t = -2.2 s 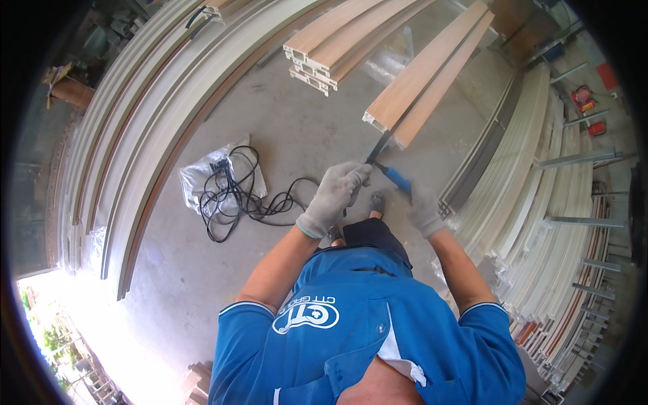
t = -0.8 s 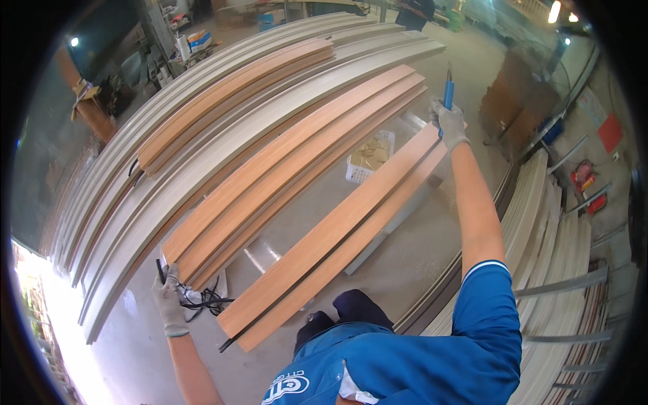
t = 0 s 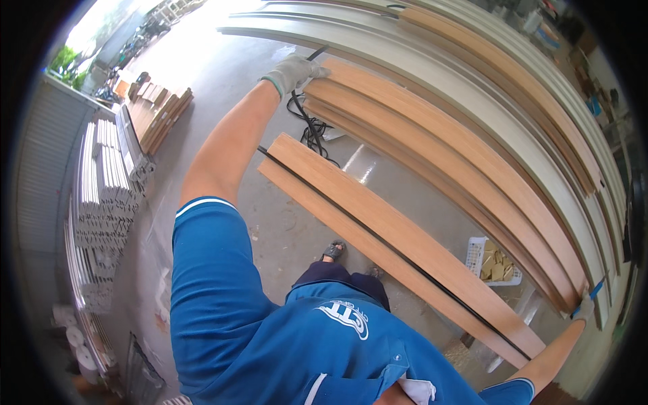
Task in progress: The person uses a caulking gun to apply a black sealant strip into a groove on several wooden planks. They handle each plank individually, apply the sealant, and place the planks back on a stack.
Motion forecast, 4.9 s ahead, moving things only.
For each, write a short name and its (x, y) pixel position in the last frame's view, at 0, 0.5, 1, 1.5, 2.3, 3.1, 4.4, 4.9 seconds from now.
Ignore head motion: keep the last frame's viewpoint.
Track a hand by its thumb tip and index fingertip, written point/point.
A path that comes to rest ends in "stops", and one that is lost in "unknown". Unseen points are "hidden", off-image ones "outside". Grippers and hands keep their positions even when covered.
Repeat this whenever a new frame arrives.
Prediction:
blue hand tool with cutter: (593, 293) (583, 321) (570, 332) (563, 352) (519, 327) (444, 290) outside (538, 367)
long black rubber sealing strip: (314, 56) (259, 93) (270, 115) (250, 116) (484, 195) (369, 159) (492, 330) (494, 306)
wood-grain profile plank: (476, 152) (430, 195) (424, 216) (416, 232) (428, 215) stops
left hand: (326, 72)/(317, 73) (273, 105)/(265, 113) (284, 131)/(276, 137) (256, 120)/(255, 118) (467, 169)/(479, 181) (437, 266)/(443, 245) (505, 377)/(513, 375) (520, 350)/(518, 346)
right hand: (587, 284)/(585, 287) (574, 315)/(571, 323) (561, 330)/(560, 333) (557, 348)/(561, 351) (516, 324)/(533, 318) (441, 291)/(464, 281) (533, 402)/(531, 399) (539, 357)/(534, 360)

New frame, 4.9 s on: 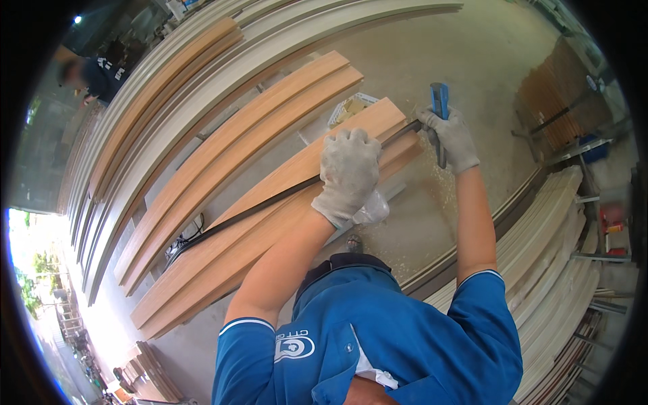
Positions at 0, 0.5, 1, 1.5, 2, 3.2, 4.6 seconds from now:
blue hand tool with cutter: (439, 109) (434, 106) (432, 104) (463, 132) (440, 136) (380, 158) (334, 184)
long black rubber sealing strip: (289, 192) (284, 193) (252, 205) (315, 176) (304, 187) (301, 200) (225, 257)
left hand: (379, 150)/(371, 152) (390, 130)/(391, 102) (402, 122)/(399, 110) (282, 213)/(268, 183) (256, 235)/(249, 232) (277, 230)/(271, 225) (191, 297)/(185, 284)
right hand: (419, 109)/(426, 116) (413, 105)/(417, 112) (412, 102)/(414, 110) (460, 132)/(463, 126) (438, 145)/(448, 128) (374, 170)/(391, 167) (332, 190)/(350, 185)

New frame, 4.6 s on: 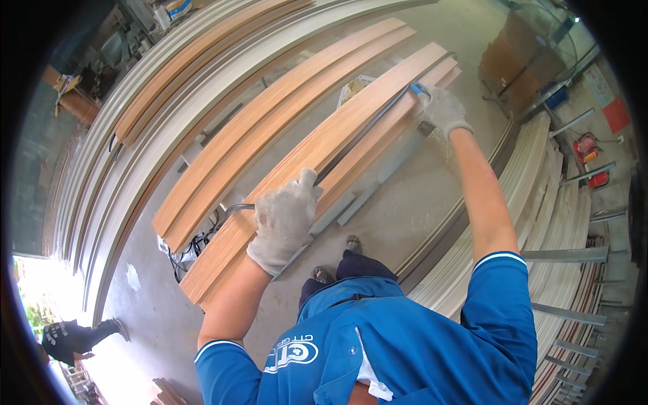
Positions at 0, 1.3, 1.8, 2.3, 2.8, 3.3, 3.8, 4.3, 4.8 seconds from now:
blue hand tool with cutter: (419, 92) (359, 154) (363, 153) (363, 151) (346, 170) (265, 254) (259, 274) (273, 252) (282, 244)
long black rubber sealing strip: (342, 155) (302, 177) (243, 256) (253, 248) (247, 255) (225, 280) (218, 286) (233, 290) (223, 283)
left hand: (320, 194)/(311, 179) (289, 192)/(280, 183) (198, 305)/(202, 312) (194, 290)/(198, 276) (199, 285)/(207, 282) (208, 279)/(212, 282) (211, 296)/(212, 283) (241, 328)/(237, 324) (216, 307)/(215, 300)
right hand: (422, 93)/(428, 94) (359, 161)/(374, 158) (363, 157)/(375, 149) (363, 157)/(378, 154) (344, 175)/(360, 169) (265, 265)/(281, 263) (259, 289)/(270, 272) (270, 265)/(288, 249) (278, 254)/(295, 242)

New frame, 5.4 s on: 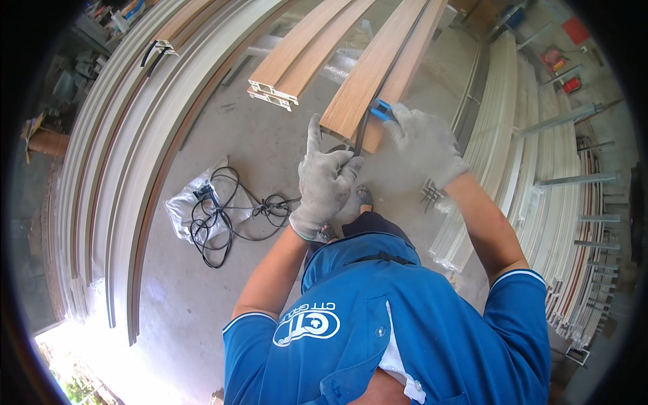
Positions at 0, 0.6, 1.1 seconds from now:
blue hand tool with cutter: (384, 111) (377, 126) (398, 166)
left hand: (357, 161)/(353, 162) (346, 156)/(343, 146) (385, 217)/(381, 199)
right hand: (387, 123)/(401, 117) (378, 145)/(385, 128) (381, 182)/(388, 150)

